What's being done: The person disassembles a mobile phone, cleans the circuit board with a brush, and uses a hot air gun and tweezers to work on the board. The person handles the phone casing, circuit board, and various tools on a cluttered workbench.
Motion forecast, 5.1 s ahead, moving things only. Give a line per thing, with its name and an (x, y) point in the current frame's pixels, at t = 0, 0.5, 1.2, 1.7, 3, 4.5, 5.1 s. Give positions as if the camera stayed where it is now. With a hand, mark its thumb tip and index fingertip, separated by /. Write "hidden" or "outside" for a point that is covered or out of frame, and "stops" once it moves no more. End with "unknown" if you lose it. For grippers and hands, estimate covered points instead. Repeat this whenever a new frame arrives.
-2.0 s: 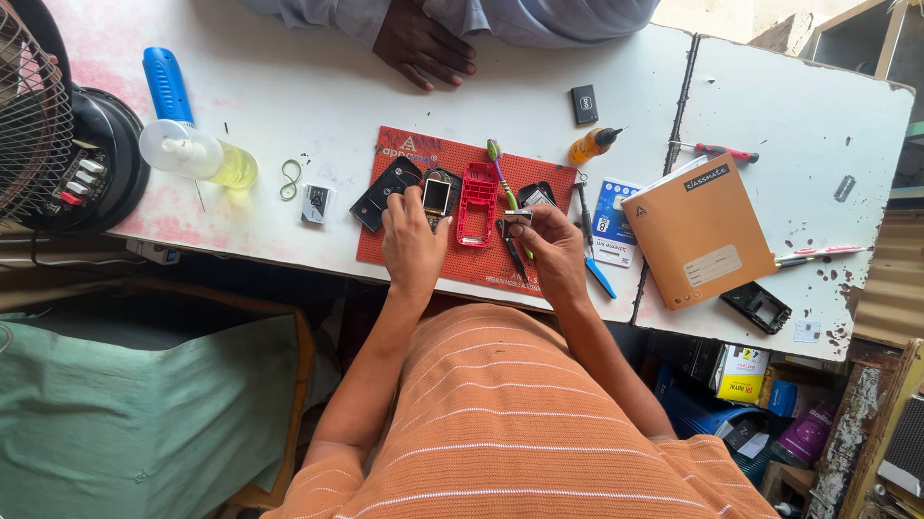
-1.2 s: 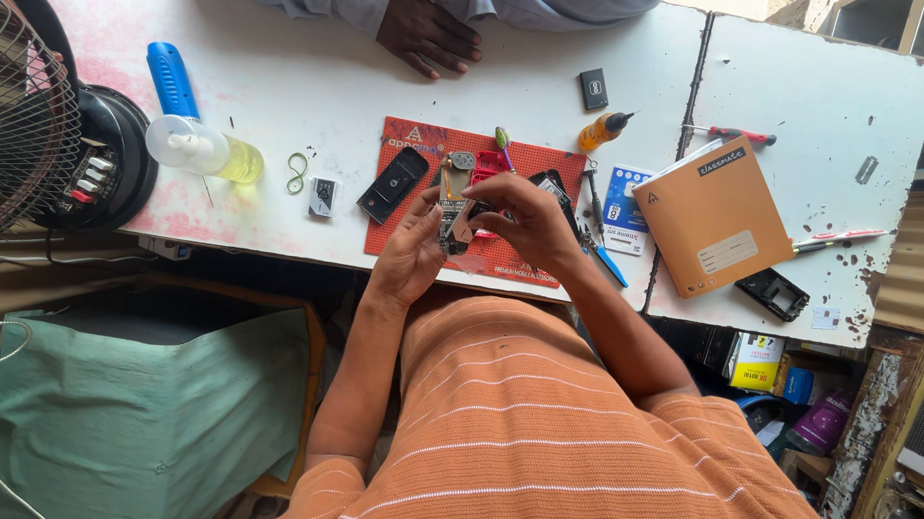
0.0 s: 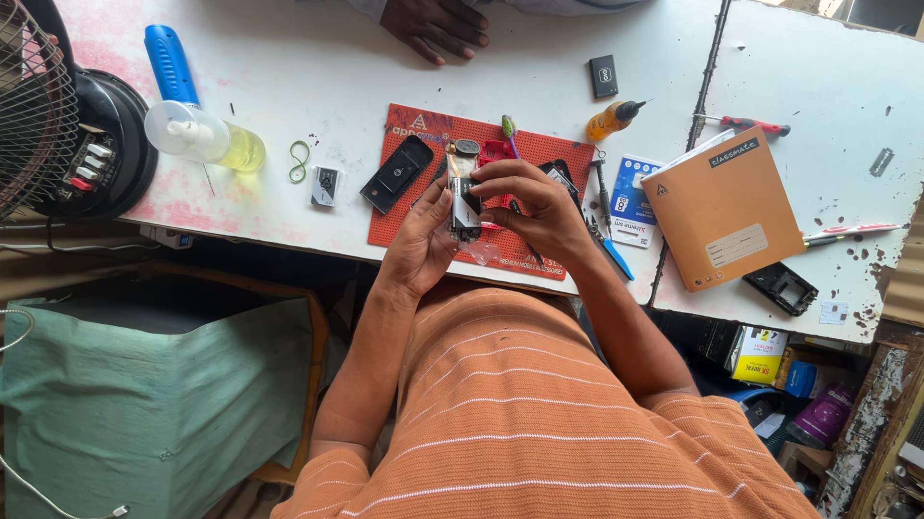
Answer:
phone circuit board with screen: (462, 190) (463, 189) (468, 202) (443, 201) (447, 200) (453, 204) (453, 205)
small clear plastic pouch: (481, 254) (487, 262) (496, 274) (464, 274) (432, 263) (438, 268) (439, 270)
left hand: (445, 192)/(460, 172) (448, 194)/(462, 175) (463, 218)/(491, 194) (447, 222)/(446, 194) (455, 220)/(445, 186) (462, 226)/(448, 190) (460, 226)/(448, 190)
right hand: (483, 224)/(475, 196) (481, 253)/(470, 175) (473, 257)/(478, 175) (484, 261)/(486, 172) (509, 246)/(518, 226) (493, 244)/(495, 236) (491, 245)/(495, 237)

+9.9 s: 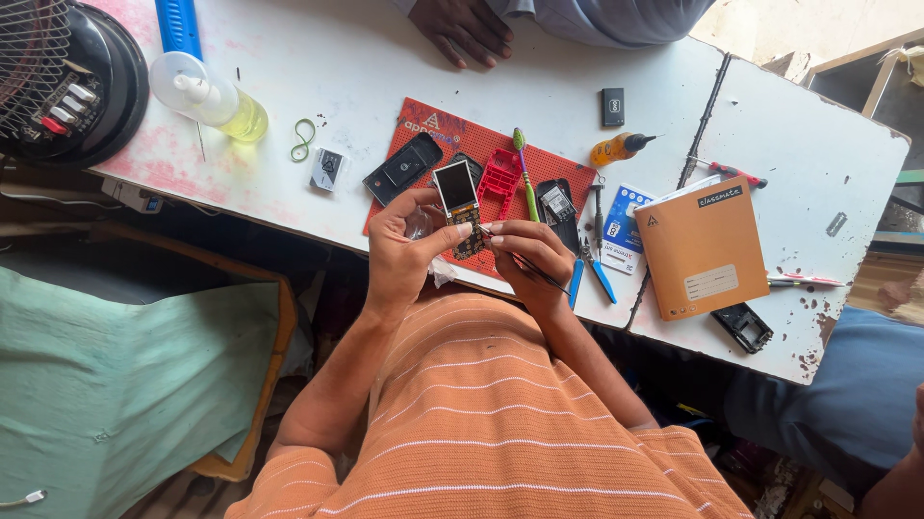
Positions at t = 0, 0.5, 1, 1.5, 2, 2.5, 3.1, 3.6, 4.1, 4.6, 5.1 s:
black metal tweezers: (527, 264) (529, 267) (528, 269) (563, 256) (584, 260) (550, 270) stops
right hand: (490, 245)/(496, 241) (491, 246)/(497, 242) (491, 248)/(497, 244) (533, 245)/(539, 235) (543, 255)/(547, 240) (506, 251)/(513, 240) (505, 248)/(509, 239) (501, 250)/(505, 240) (502, 250)/(506, 241) stops

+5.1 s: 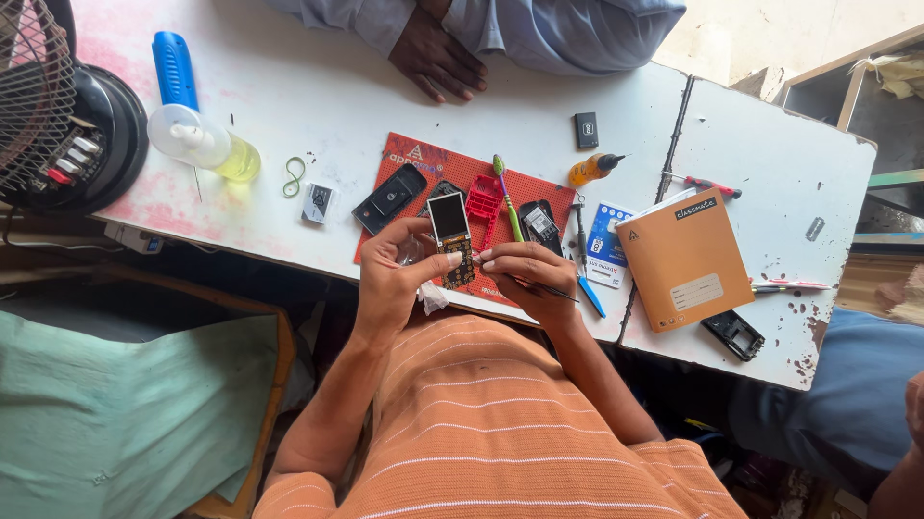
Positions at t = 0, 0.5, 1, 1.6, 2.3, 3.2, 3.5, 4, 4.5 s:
phone circuit board with screen: (453, 239) (454, 236) (454, 232) (452, 225) (439, 202) (467, 246) (484, 246) (527, 240) (474, 223)
black and silver phone battery: hidden hidden hidden hidden hidden (451, 244) (467, 238) (475, 223) (474, 223)
small clear plastic pouch: (430, 296) (432, 291) (432, 287) (425, 279) (411, 256) (427, 270) (436, 267) (396, 243) (355, 220)
black metal tweezers: (531, 284) (531, 281) (529, 276) (523, 270) (506, 251) hidden hidden hidden hidden
left hand: (455, 258)/(448, 232) (457, 254)/(451, 226) (458, 248)/(451, 222) (454, 240)/(448, 216) (439, 218)/(434, 193) (467, 257)/(455, 231) (470, 248)/(468, 232) (478, 217)/(469, 185) (358, 219)/(338, 194)
right hand: (489, 277)/(488, 267) (490, 273)/(490, 263) (490, 270)/(489, 259) (483, 259)/(485, 251) (467, 240)/(468, 229) (472, 262)/(486, 228) (490, 255)/(505, 222) (533, 253)/(552, 219) (483, 234)/(497, 188)

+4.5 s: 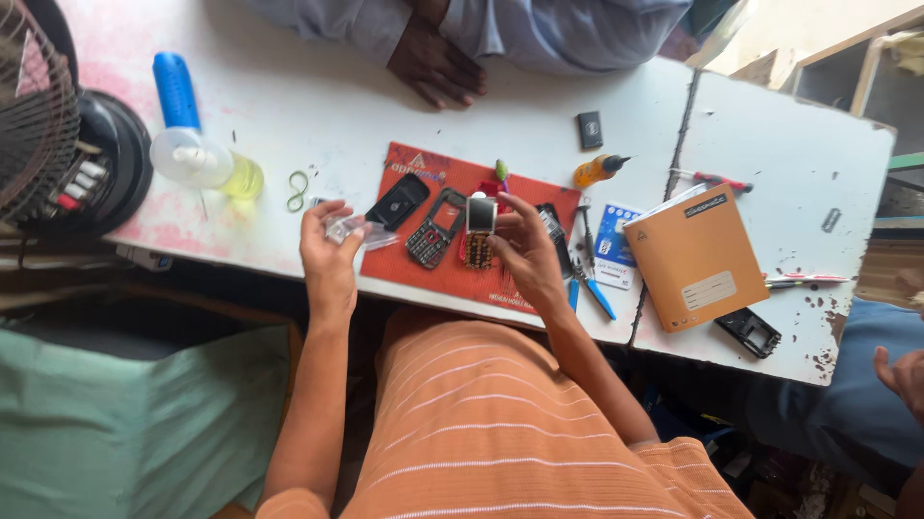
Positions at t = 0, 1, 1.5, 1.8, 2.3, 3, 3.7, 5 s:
phone circuit board with screen: (479, 231) (505, 231) stops
small clear plastic pouch: (361, 232) (474, 261) (513, 266) (526, 280) (504, 282) (432, 286) (306, 265) (375, 191)
left hand: (363, 231)/(343, 207) (452, 257)/(442, 234) (506, 270)/(508, 234) (514, 271)/(519, 254) (492, 276)/(498, 260) (423, 290)/(423, 272) (310, 261)/(295, 246) (371, 198)/(366, 175)
right hand: (488, 242)/(501, 196) (508, 253)/(508, 237) (544, 273)/(544, 266) (546, 284)/(545, 270) (520, 286)/(522, 273) (477, 271)/(477, 258) (519, 194)/(522, 183) (492, 238)/(463, 222)

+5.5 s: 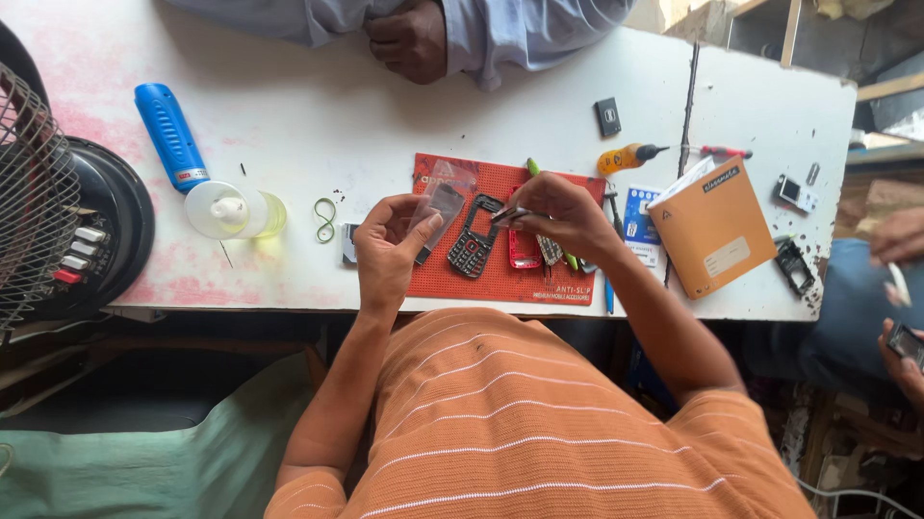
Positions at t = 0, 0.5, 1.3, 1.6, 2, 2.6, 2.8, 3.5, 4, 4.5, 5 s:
black and silver phone battery: (510, 215) (510, 179) (472, 205) (480, 204) (470, 240) (454, 241) (456, 235) (452, 222) (456, 215) (432, 220) (415, 257)
small clear plastic pouch: (440, 203) (458, 203) (455, 216) (476, 197) (471, 232) (454, 239) (456, 232) (452, 221) (456, 213) (432, 218) (415, 256)
battery in clear wrapper: (351, 242) (351, 242) (351, 242) (351, 242) (351, 242) (351, 242) (351, 242) (372, 253) (420, 222) (424, 218) (404, 260)
left hand: (438, 219)/(429, 201) (455, 220)/(449, 204) (466, 221)/(464, 195) (459, 220)/(457, 202) (461, 226)/(462, 216) (434, 226)/(436, 217) (433, 228)/(424, 201) (374, 259)/(362, 245) (414, 234)/(417, 229) (439, 239)/(424, 230) (399, 265)/(395, 255)
right hand: (517, 220)/(518, 202) (516, 191)/(544, 178) (479, 216)/(480, 204) (499, 217)/(522, 178) (489, 226)/(488, 217) (481, 242)/(466, 238) (470, 241)/(466, 230) (468, 230)/(461, 217) (473, 222)/(469, 207) (448, 244)/(455, 220) (417, 291)/(394, 229)

